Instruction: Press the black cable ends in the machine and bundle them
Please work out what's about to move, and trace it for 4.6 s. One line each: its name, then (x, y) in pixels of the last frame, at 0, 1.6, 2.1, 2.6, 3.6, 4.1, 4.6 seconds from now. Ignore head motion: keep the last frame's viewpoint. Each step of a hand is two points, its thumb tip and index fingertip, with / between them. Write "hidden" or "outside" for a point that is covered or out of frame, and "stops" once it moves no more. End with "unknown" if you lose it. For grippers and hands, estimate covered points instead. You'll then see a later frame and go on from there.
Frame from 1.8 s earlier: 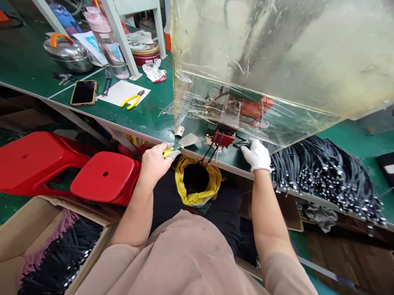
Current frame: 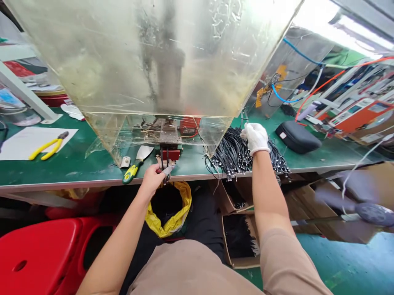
bunch of black cables with pink wire ends: (165, 161) outside hidden hidden (102, 214) (118, 188) (167, 161)
left hand: (173, 168)/(169, 168) outside unknown
right hand: (248, 124)/(244, 126) (167, 162)/(166, 160) (170, 157)/(166, 153) (170, 181)/(158, 196) (217, 158)/(218, 157) (241, 134)/(238, 136) (258, 130)/(251, 133)

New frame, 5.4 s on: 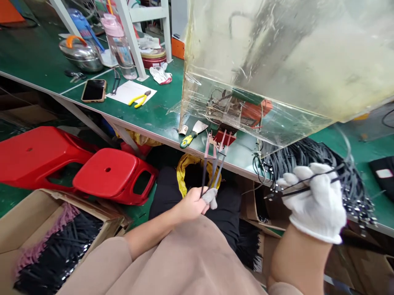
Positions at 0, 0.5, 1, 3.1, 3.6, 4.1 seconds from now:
bunch of black cables with pink wire ends: (211, 172) (115, 184) (147, 169) (174, 157) (183, 152) (203, 140)
pair of black cables: (218, 170) (151, 161) (163, 157) hidden hidden hidden
pair of black cables: (311, 180) (219, 168) (222, 155) (219, 151) stops
left hand: (219, 189)/(211, 207) (150, 197)/(162, 208) (163, 180)/(174, 191) (199, 166)/(191, 173) (206, 160)/(208, 168) (220, 152)/(213, 152)
right hand: (311, 171)/(315, 167) (214, 175)/(210, 173) (221, 137)/(218, 134) (311, 136)/(315, 145) unknown

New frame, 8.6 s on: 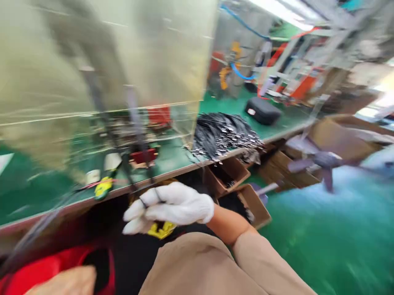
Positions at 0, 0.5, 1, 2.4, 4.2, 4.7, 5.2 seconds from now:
bunch of black cables with pink wire ends: hidden outside hidden outside (78, 202) (135, 162) (132, 174)
pair of black cables: hidden (27, 269) outside (82, 239) hidden hidden hidden
pair of black cables: (126, 152) (153, 133) (147, 186) (134, 177) (133, 174) hidden hidden
right hand: (141, 223)/(124, 223) (157, 196)/(152, 193) (149, 201)/(150, 199) (137, 176)/(129, 197) unknown

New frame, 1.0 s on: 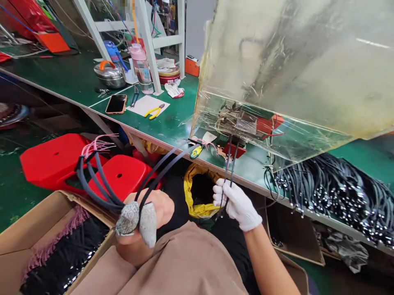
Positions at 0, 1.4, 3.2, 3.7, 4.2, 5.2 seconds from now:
bunch of black cables with pink wire ends: (120, 187) (151, 189) (194, 152) (226, 149) (220, 156) (157, 171)
pair of black cables: (161, 168) (186, 174) hidden hidden hidden hidden
pair of black cables: (228, 174) (229, 161) (230, 159) hidden hidden hidden
pair of black cables: hidden hidden hidden hidden (360, 200) (317, 165)
left hand: (132, 242)/(143, 236) (164, 210)/(166, 223) (225, 166)/(219, 162) (239, 171)/(232, 173) (235, 166)/(231, 179) unknown
right hand: (223, 186)/(219, 183) (231, 162)/(211, 171) unknown

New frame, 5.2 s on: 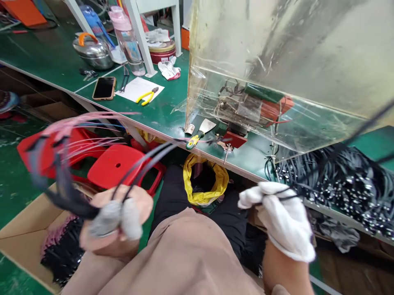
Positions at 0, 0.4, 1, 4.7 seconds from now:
bunch of black cables with pink wire ends: (143, 167) (66, 187) (109, 180) (213, 141)
pair of black cables: hidden (118, 164) (146, 168) hidden
pair of black cables: (329, 160) (228, 170) (228, 159) (229, 149)
right hand: (263, 197)/(262, 187) (221, 182)/(218, 178) (230, 140)/(227, 137) (364, 156)/(365, 161)

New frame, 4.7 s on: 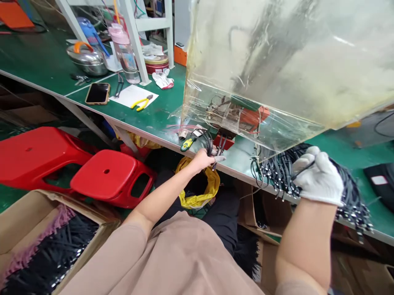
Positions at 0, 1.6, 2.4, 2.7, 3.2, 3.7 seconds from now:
bunch of black cables with pink wire ends: (206, 143) (99, 167) (120, 166) (121, 165) (133, 169) (179, 198)
pair of black cables: (219, 150) (131, 148) (147, 154) (148, 154) (158, 160) hidden
pair of black cables: (306, 166) (219, 168) (227, 160) (226, 160) (225, 155) (222, 151)
left hand: (228, 158)/(218, 158) (118, 185)/(132, 210) (145, 176)/(153, 202) (146, 179)/(149, 205) (156, 185)/(155, 207) (190, 208)/(184, 223)
right hand: (320, 152)/(321, 155) (212, 177)/(209, 174) (223, 142)/(222, 141) (223, 142)/(221, 141) (221, 147)/(213, 152) (200, 168)/(198, 170)

